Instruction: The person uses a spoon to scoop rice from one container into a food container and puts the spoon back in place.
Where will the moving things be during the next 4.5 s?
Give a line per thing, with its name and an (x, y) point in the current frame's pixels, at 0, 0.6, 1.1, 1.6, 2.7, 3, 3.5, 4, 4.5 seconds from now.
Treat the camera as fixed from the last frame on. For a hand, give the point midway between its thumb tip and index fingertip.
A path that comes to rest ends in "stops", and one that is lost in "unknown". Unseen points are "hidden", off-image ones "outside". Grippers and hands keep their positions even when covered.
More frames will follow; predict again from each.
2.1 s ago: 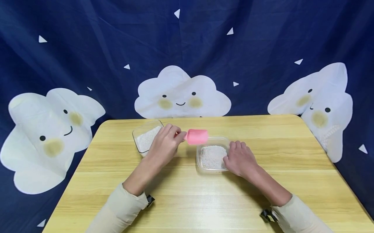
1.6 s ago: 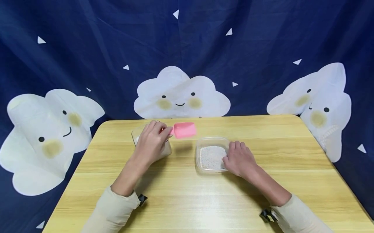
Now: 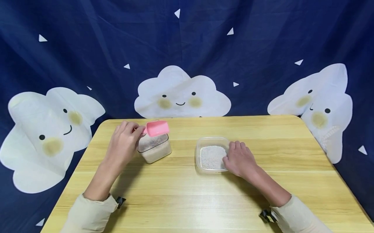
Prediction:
pink plastic scoop: (157, 128) (151, 130) (148, 132) (144, 134) (152, 137) stops
left hand: (142, 130) (135, 131) (131, 131) (128, 130) (138, 131) (140, 134) (141, 134) (141, 136) (138, 135)

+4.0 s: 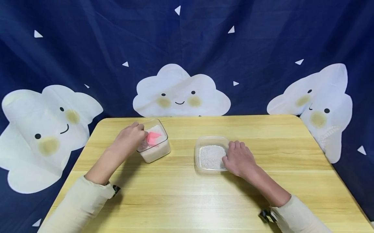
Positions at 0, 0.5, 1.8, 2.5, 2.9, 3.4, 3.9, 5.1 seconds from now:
pink plastic scoop: (153, 138) (151, 137) (150, 136) (148, 134) (151, 132) (158, 130) (166, 130) (190, 136)
left hand: (140, 136) (137, 135) (133, 138) (134, 137) (137, 136) (144, 133) (152, 133) (177, 137)

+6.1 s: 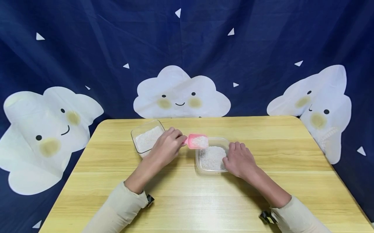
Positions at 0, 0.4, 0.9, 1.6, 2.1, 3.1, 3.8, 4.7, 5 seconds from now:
pink plastic scoop: (197, 142) (199, 143) (200, 144) (203, 147) (204, 148) (199, 139) (190, 130) (171, 128) (167, 128)
left hand: (184, 140) (187, 142) (188, 143) (190, 143) (191, 143) (184, 136) (173, 128) (155, 127) (151, 128)

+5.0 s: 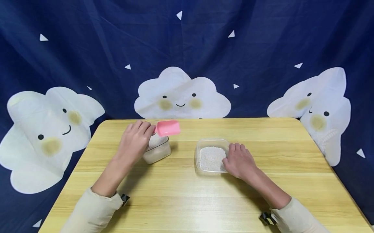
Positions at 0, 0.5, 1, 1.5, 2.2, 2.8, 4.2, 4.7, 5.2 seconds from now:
pink plastic scoop: (167, 128) (159, 130) (151, 131) (145, 132) (140, 133) (144, 135) (148, 140) (149, 140) (151, 138)
left hand: (152, 128) (143, 130) (133, 130) (127, 130) (125, 128) (132, 130) (134, 137) stops

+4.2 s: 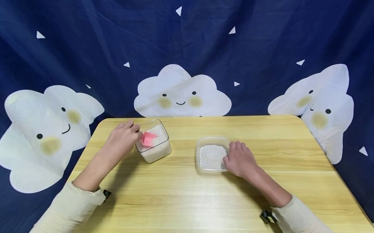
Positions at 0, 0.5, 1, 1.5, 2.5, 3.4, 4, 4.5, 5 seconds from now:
pink plastic scoop: (148, 139) (149, 139) (151, 137) (151, 136) (149, 133) (158, 131) (170, 131) (180, 135) (187, 137)
left hand: (134, 136) (135, 138) (135, 137) (135, 138) (134, 137) (143, 137) (156, 137) (166, 139) (174, 140)

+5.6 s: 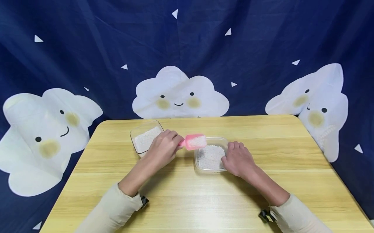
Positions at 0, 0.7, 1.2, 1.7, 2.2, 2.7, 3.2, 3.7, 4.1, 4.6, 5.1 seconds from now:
pink plastic scoop: (195, 142) (201, 146) (204, 149) (205, 149) (206, 148) (206, 148) (202, 145) (195, 140) (191, 137) (183, 134) (176, 132)
left hand: (181, 142) (188, 145) (188, 145) (191, 145) (192, 146) (193, 148) (190, 143) (183, 137) (174, 134) (166, 132) (159, 131)

